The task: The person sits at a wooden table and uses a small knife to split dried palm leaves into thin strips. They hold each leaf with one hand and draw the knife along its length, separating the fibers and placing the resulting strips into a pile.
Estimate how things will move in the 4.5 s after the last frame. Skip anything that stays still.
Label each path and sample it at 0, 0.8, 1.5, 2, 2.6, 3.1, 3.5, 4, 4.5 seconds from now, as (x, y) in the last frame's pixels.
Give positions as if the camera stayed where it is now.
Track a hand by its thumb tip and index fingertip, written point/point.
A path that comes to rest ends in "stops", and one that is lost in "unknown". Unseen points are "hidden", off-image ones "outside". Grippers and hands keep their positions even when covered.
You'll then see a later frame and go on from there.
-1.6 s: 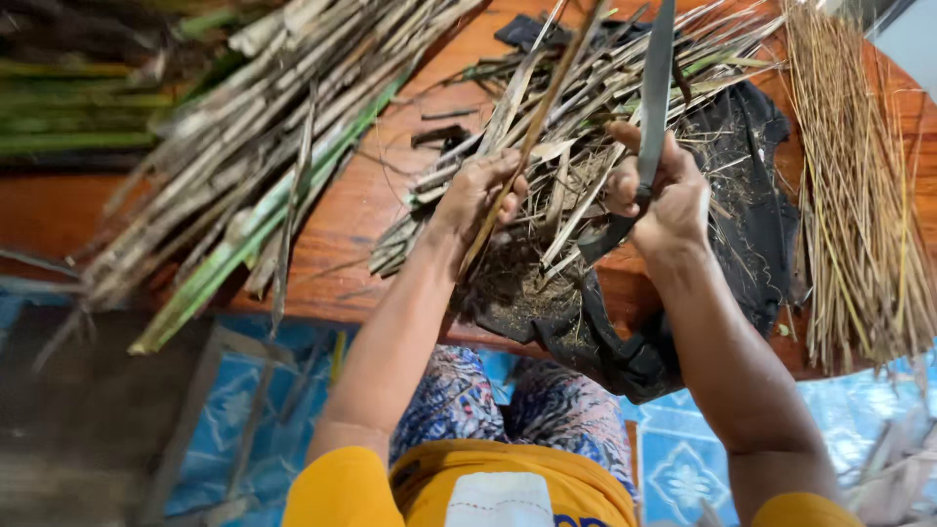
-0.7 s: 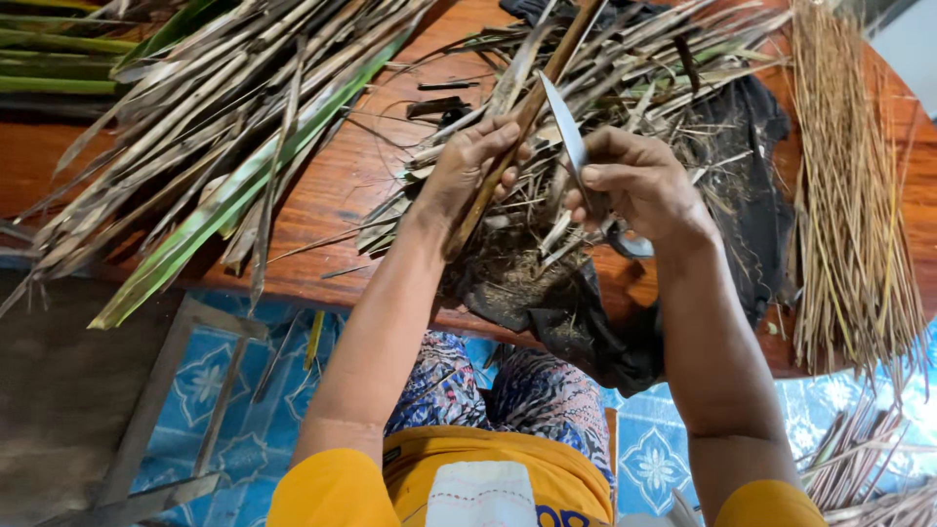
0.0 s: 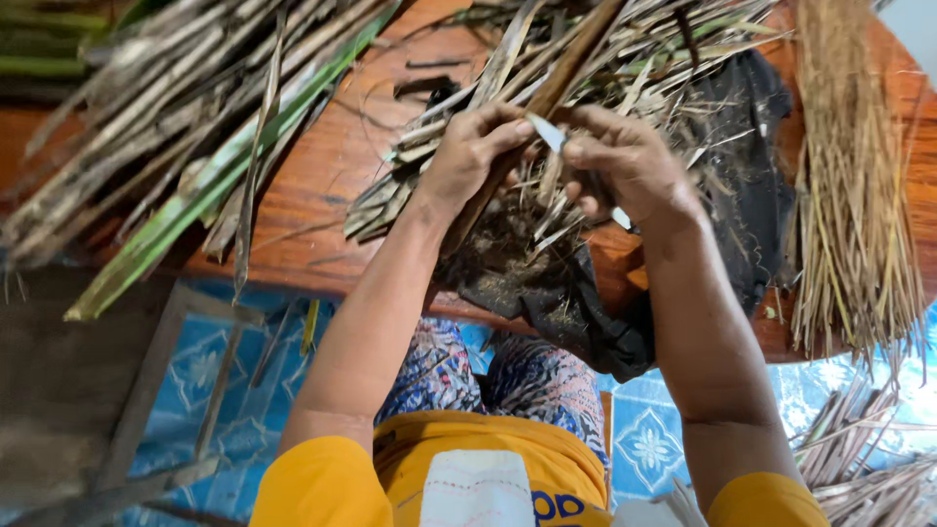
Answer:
small knife: (561, 145) (559, 149) (560, 152) (566, 175) (549, 157) (553, 160) (548, 153) (538, 145) (612, 80)
dried brown palm leaf with thin midrib: (539, 105) (555, 123) (552, 122) (556, 140) (567, 130) (562, 133) (565, 135) (544, 121) (559, 132)
left hand: (529, 126)/(531, 124) (544, 147)/(562, 145) (541, 139)/(562, 139) (535, 160)/(557, 159) (539, 157)/(564, 149) (527, 148)/(555, 134) (538, 153)/(562, 126) (514, 139)/(525, 145) (523, 150)/(534, 156)
right hand: (569, 153)/(555, 116) (557, 150)/(545, 111) (557, 152)/(542, 115) (568, 171)/(544, 146) (550, 155)/(538, 134) (561, 160)/(538, 135) (556, 152)/(543, 141) (558, 148)/(543, 130) (623, 94)/(620, 70)

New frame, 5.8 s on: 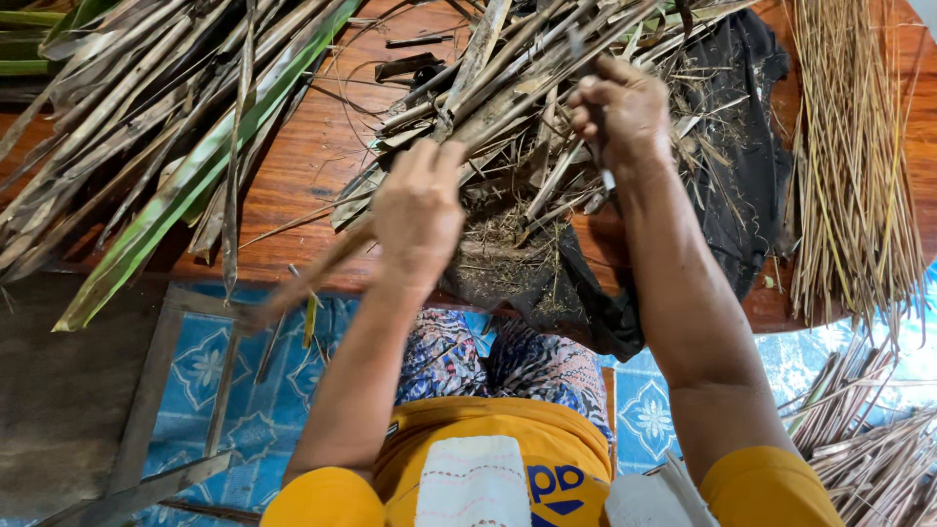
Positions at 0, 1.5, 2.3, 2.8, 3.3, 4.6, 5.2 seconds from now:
small knife: (584, 70) (608, 69) (575, 77) (592, 77) (594, 93) (545, 132) (505, 169)
dried brown palm leaf with thin midrib: (466, 139) hidden hidden hidden (550, 149) (502, 177) (479, 184)
reddish-brown palm leaf strip: hidden (378, 115) (421, 95) stops
left hand: (446, 154)/(460, 146) (355, 170)/(351, 126) (392, 151)/(373, 129) (447, 153)/(462, 157) (571, 168)/(554, 178) (509, 212)/(513, 226) (472, 182)/(499, 199)
right hand: (594, 86)/(605, 60) (612, 71)/(606, 43) (579, 86)/(573, 58) (585, 89)/(573, 49) (592, 104)/(583, 100) (544, 132)/(524, 106) (515, 172)/(486, 154)

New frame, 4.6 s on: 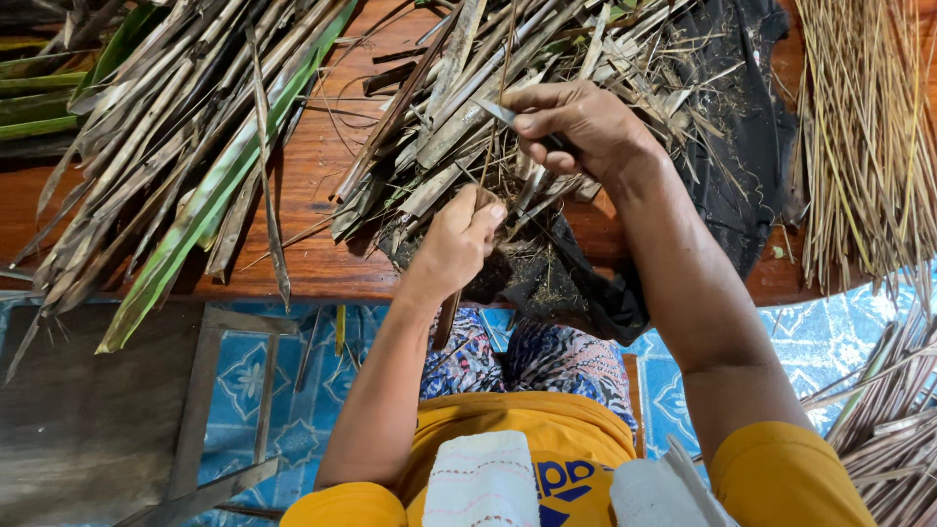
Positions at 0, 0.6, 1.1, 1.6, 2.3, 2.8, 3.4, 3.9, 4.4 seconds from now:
small knife: (521, 124) (483, 165) (485, 170) (553, 76) (495, 163) (566, 61) (517, 105) (475, 161) (476, 169)
dried brown palm leaf with thin midrib: (485, 173) (460, 182) (472, 186) (489, 200) (472, 178) (462, 212) (445, 205) (433, 208) (440, 205)
left hand: (495, 206)/(501, 219) (453, 181)/(481, 195) (466, 184)/(489, 206) (494, 247)/(497, 245) (477, 202)/(471, 174) (455, 242)/(461, 219) (435, 231)/(428, 194) (430, 231)/(421, 213) (438, 229)/(434, 218)
right hand: (520, 125)/(498, 101) (492, 167)/(463, 152) (492, 172)/(467, 156) (557, 71)/(539, 63) (498, 166)/(483, 163) (568, 71)/(562, 62) (532, 107)/(507, 97) (484, 155)/(469, 161) (481, 166)/(458, 170)

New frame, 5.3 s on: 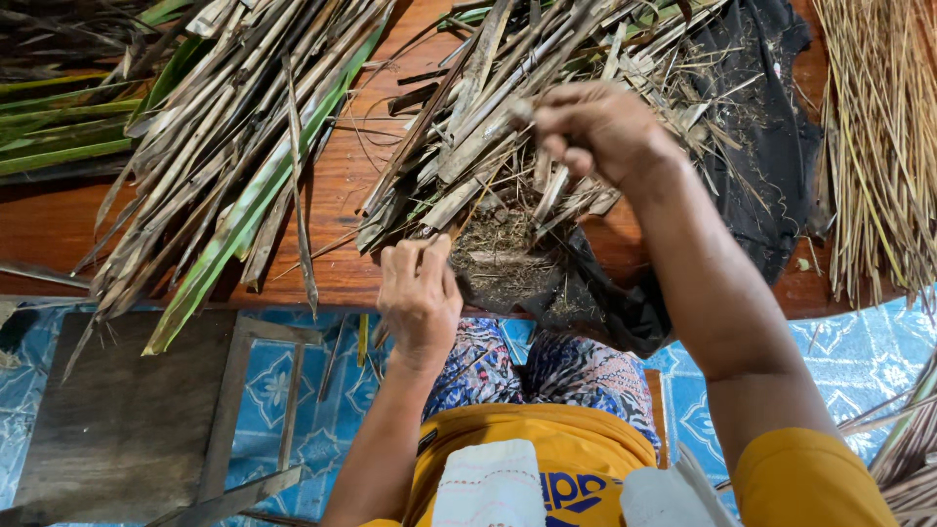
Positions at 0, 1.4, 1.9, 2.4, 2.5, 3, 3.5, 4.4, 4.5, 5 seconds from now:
small knife: (533, 117) (503, 166) (502, 165) (541, 111) (517, 143) (510, 151) (533, 122) (522, 144) (500, 188) (541, 113)
dried brown palm leaf with thin midrib: (457, 230) (481, 196) (482, 195) (479, 220) (472, 202) (487, 195) (485, 219) (474, 223) (469, 213) (472, 226)
left hand: (442, 246)/(444, 241) (482, 186)/(494, 187) (480, 196)/(489, 197) (473, 235)/(487, 239) (466, 217)/(482, 220) (485, 206)/(493, 204) (478, 230)/(488, 234) (472, 240)/(482, 243) (466, 223)/(475, 224) (467, 235)/(477, 238)
right hand: (534, 122)/(539, 131) (512, 168)/(486, 158) (512, 168)/(490, 155) (551, 112)/(527, 100) (523, 143)/(497, 129) (515, 162)/(497, 156) (530, 120)/(511, 111) (523, 151)/(505, 138) (507, 186)/(478, 179) (555, 113)/(532, 99)

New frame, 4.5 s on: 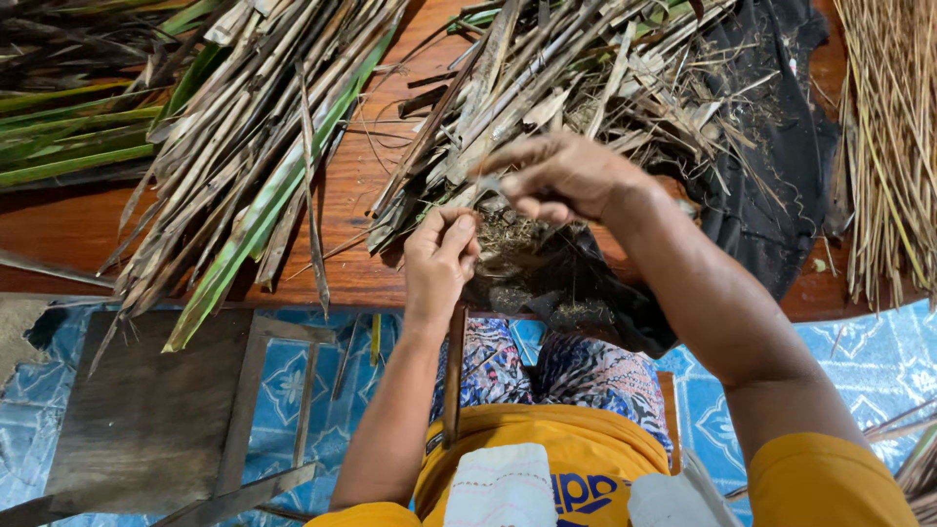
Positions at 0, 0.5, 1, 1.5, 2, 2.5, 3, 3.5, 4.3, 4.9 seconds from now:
small knife: (502, 186) (543, 111) (522, 142) (492, 186) (510, 141) (491, 179) (504, 150) (554, 106) (493, 178) (500, 170)
dried brown palm leaf with thin midrib: (473, 211) (476, 224) (473, 226) (464, 222) (461, 223) (473, 187) (484, 202) (452, 262) (451, 215) (477, 210)
left hand: (470, 221)/(479, 222) (471, 233)/(481, 236) (466, 238)/(470, 238) (462, 233)/(462, 229) (463, 238)/(458, 229) (473, 189)/(480, 190) (480, 207)/(487, 208) (441, 276)/(453, 277) (446, 224)/(453, 221) (472, 217)/(476, 219)
right hand: (509, 184)/(481, 178) (557, 110)/(534, 97) (520, 140)/(502, 140) (500, 187)/(478, 184) (522, 141)/(499, 132) (497, 182)/(465, 156) (518, 150)/(494, 143) (555, 95)/(530, 100) (496, 181)/(470, 165) (505, 172)/(486, 163)

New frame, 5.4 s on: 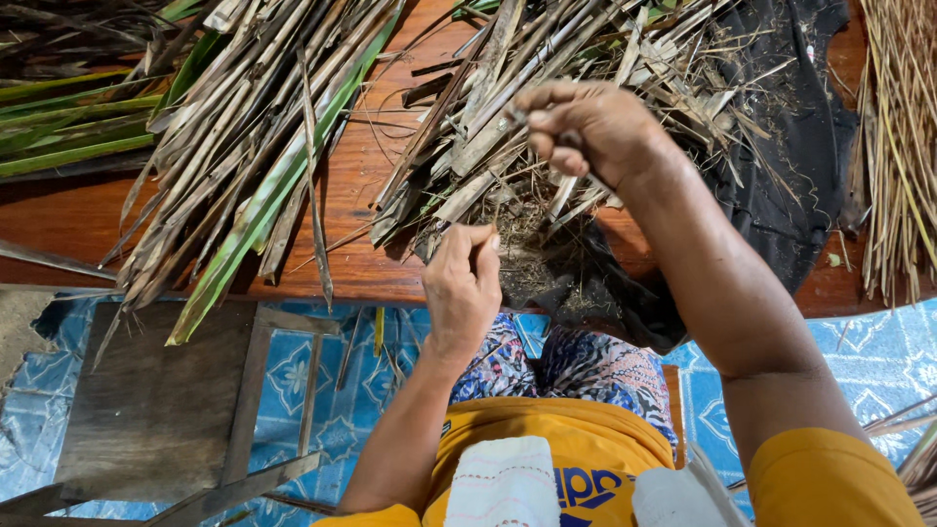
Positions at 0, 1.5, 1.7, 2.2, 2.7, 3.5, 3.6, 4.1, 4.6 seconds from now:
small knife: (530, 122) (518, 146) (540, 125) (519, 142) (503, 173) (525, 149) (494, 198) (543, 107) (509, 153)
dried brown palm leaf with thin midrib: (493, 230) (484, 216) (483, 228) (487, 213) (478, 212) (459, 233) (456, 223) (457, 259) (483, 193)
left hand: (489, 237)/(491, 240) (479, 220)/(483, 217) (477, 229)/(480, 225) (480, 213)/(485, 217) (477, 220)/(481, 220) (447, 240)/(456, 240) (445, 231)/(454, 232) (457, 270)/(460, 266) (482, 198)/(483, 193)
right hand: (534, 126)/(517, 119) (526, 144)/(502, 136) (539, 122)/(518, 103) (529, 142)/(509, 135) (508, 173)/(480, 168) (527, 148)/(498, 138) (499, 196)/(467, 189) (552, 106)/(534, 98) (514, 155)/(500, 144)

